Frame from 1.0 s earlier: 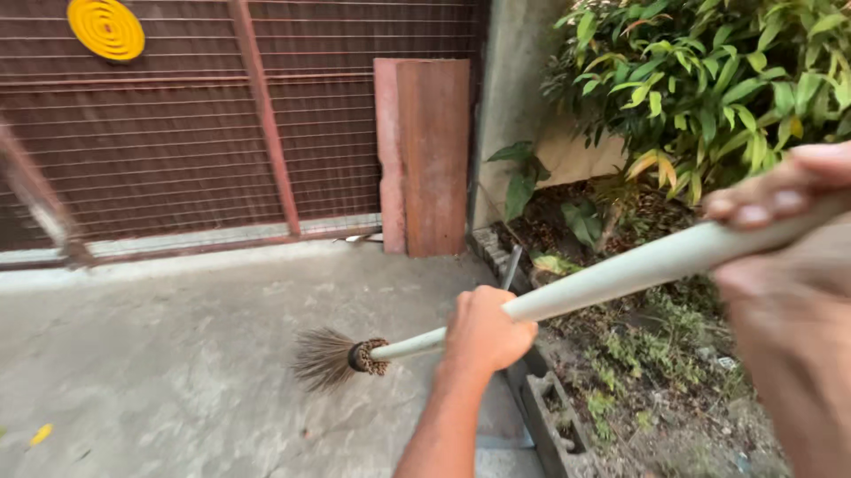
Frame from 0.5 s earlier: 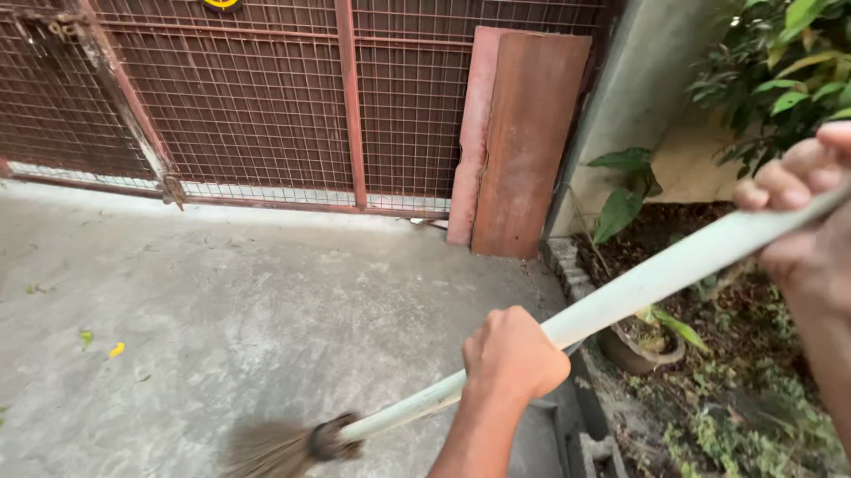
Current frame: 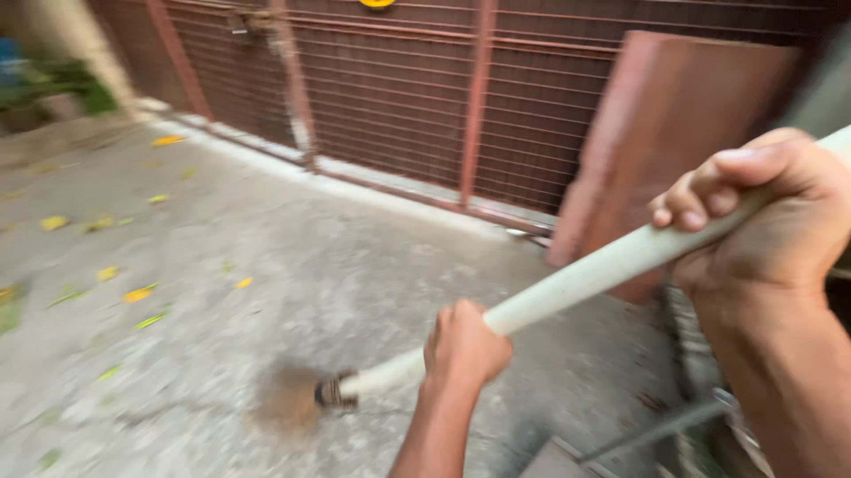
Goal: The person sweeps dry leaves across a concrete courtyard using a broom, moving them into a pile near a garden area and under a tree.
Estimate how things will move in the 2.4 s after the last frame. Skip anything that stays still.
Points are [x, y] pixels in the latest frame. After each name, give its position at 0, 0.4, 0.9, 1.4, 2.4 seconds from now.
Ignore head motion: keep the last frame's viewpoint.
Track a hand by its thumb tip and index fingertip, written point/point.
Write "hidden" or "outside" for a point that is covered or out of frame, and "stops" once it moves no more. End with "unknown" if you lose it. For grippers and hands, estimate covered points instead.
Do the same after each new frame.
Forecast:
stick broom with long pale handle: [532, 305] [469, 266] [399, 191] [382, 143] [362, 41]
left hand: [499, 339]/[494, 327] [455, 287]/[449, 283] [391, 228]/[392, 224] [370, 158]/[373, 157] [357, 76]/[357, 75]
right hand: [759, 171]/[763, 199] [641, 122]/[653, 148] [461, 90]/[467, 106] [503, 48]/[504, 72] outside

